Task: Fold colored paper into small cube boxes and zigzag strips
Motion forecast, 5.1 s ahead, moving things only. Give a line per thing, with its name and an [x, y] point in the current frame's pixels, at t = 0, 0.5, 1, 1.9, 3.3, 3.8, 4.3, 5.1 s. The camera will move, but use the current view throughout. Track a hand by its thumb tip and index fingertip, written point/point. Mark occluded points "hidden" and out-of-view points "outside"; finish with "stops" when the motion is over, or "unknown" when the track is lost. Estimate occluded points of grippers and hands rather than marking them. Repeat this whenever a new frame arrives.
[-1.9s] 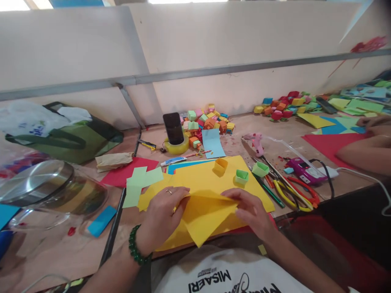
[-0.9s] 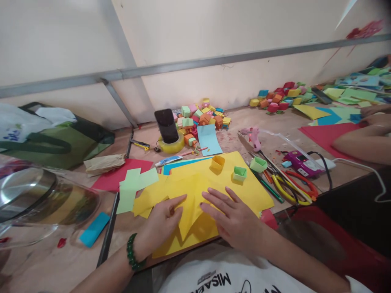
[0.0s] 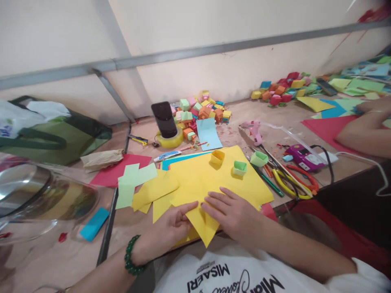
yellow square paper sheet: [202, 214] [204, 208] [203, 195] [207, 194] [200, 210] [200, 210] [200, 211] [207, 191]
left hand: [194, 229]/[207, 208] [194, 212]/[194, 219] [200, 197]/[195, 180] [206, 198]/[193, 198] [204, 192]/[193, 204] [205, 193]/[192, 205] [204, 192]/[188, 203] [200, 211]/[204, 214]
right hand: [215, 217]/[204, 210] [216, 207]/[216, 212] [216, 195]/[222, 200] [217, 195]/[214, 188] [211, 203]/[217, 208] [209, 202]/[219, 208] [209, 199]/[220, 210] [217, 185]/[219, 188]

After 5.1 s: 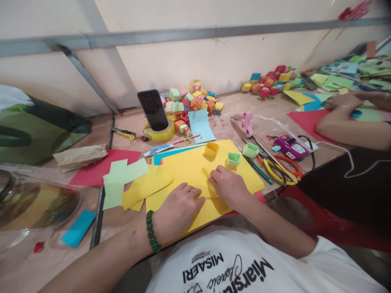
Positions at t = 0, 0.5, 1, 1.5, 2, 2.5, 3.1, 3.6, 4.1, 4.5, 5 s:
yellow square paper sheet: [202, 184] [203, 184] [208, 187] [207, 186] [207, 186] [207, 184] [220, 173] [214, 175] [210, 186] [209, 191] [208, 192]
left hand: [196, 204]/[200, 207] [194, 204]/[198, 206] [188, 204]/[193, 204] [171, 211]/[181, 201] [170, 212]/[181, 201] [177, 207]/[182, 206] [214, 178]/[212, 174] [212, 174]/[211, 179] [216, 179]/[211, 190] [217, 177]/[202, 187] [213, 175]/[195, 186]
right hand: [211, 177]/[213, 180] [206, 201]/[208, 203] unknown

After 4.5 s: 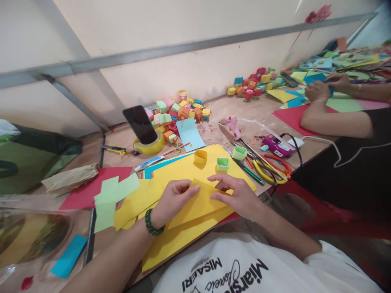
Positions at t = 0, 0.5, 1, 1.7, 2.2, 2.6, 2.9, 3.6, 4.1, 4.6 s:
yellow square paper sheet: [199, 202] [198, 203] [196, 204] [198, 199] [198, 197] [200, 198] [201, 197] [207, 199] [198, 202] [189, 206]
left hand: [203, 187]/[191, 199] [200, 185]/[184, 198] [200, 186]/[184, 198] [196, 195]/[197, 196] [190, 209]/[205, 209] [192, 209]/[202, 211] [191, 211]/[202, 212] [182, 222]/[194, 217] [156, 240]/[177, 226] [170, 226]/[177, 220]
right hand: [211, 193]/[207, 181] [210, 194]/[206, 183] [205, 193]/[200, 177] [203, 184]/[197, 172] [202, 185]/[198, 174] [210, 206]/[206, 211] [211, 216]/[212, 215] [235, 212]/[231, 212] [243, 213]/[232, 215] [213, 199]/[209, 187]

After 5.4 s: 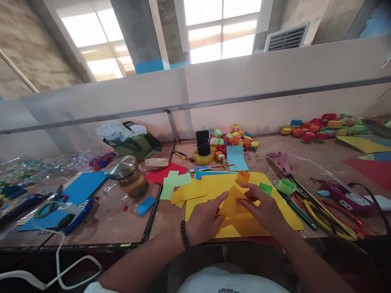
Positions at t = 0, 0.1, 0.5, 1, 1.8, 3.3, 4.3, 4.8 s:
yellow square paper sheet: [233, 203] [231, 206] [230, 192] [224, 215] [223, 205] [224, 201] [224, 199] [226, 201]
left hand: [221, 219]/[226, 192] [229, 220]/[225, 188] [225, 197]/[219, 204] [209, 205]/[203, 209] [209, 200]/[204, 204] [211, 193]/[203, 199] [211, 190]/[209, 195] [211, 193]/[206, 198]
right hand: [238, 195]/[238, 187] [240, 194]/[238, 196] [245, 197]/[235, 197] [252, 224]/[236, 215] [237, 204]/[239, 195] [237, 196]/[241, 190] [237, 190]/[243, 186] [242, 191]/[248, 186]

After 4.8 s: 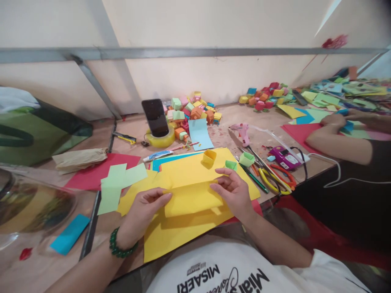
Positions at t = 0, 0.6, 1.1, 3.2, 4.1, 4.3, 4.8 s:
yellow square paper sheet: [193, 199] [193, 202] [195, 201] [198, 198] [197, 197] [197, 201] [197, 227]
left hand: [173, 195]/[168, 200] [174, 200]/[169, 208] [175, 196]/[174, 204] [167, 228]/[181, 222] [176, 211]/[176, 193] [177, 202]/[179, 185] [197, 241]/[202, 206]
right hand: [210, 184]/[216, 173] [212, 186]/[213, 177] [214, 182]/[208, 174] [221, 200]/[224, 208] [229, 199]/[226, 206] [226, 196]/[220, 201] [214, 209]/[206, 208]

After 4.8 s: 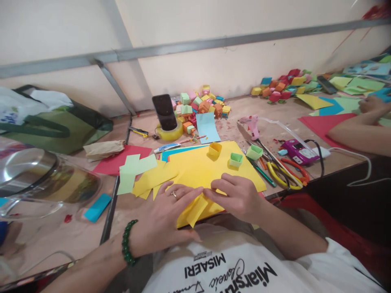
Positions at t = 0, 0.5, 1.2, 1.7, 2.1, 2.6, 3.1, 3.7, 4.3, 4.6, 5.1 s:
yellow square paper sheet: [197, 208] [204, 206] [201, 185] [203, 189] [204, 186] [203, 186] [202, 185] [202, 184] [203, 181] stops
left hand: [197, 221]/[202, 191] [186, 208]/[193, 208] [187, 185]/[182, 189] [186, 186]/[180, 191] [190, 183]/[185, 170] [188, 178]/[180, 183] [187, 178]/[180, 184] [186, 177]/[183, 181] [187, 178]/[185, 178] stops
right hand: [213, 194]/[206, 193] [221, 201]/[209, 200] [214, 185]/[214, 174] [212, 188]/[215, 181] [212, 184]/[221, 183] [214, 178]/[218, 176] [218, 173]/[221, 170] [216, 175]/[216, 167] [216, 176]/[219, 163] stops

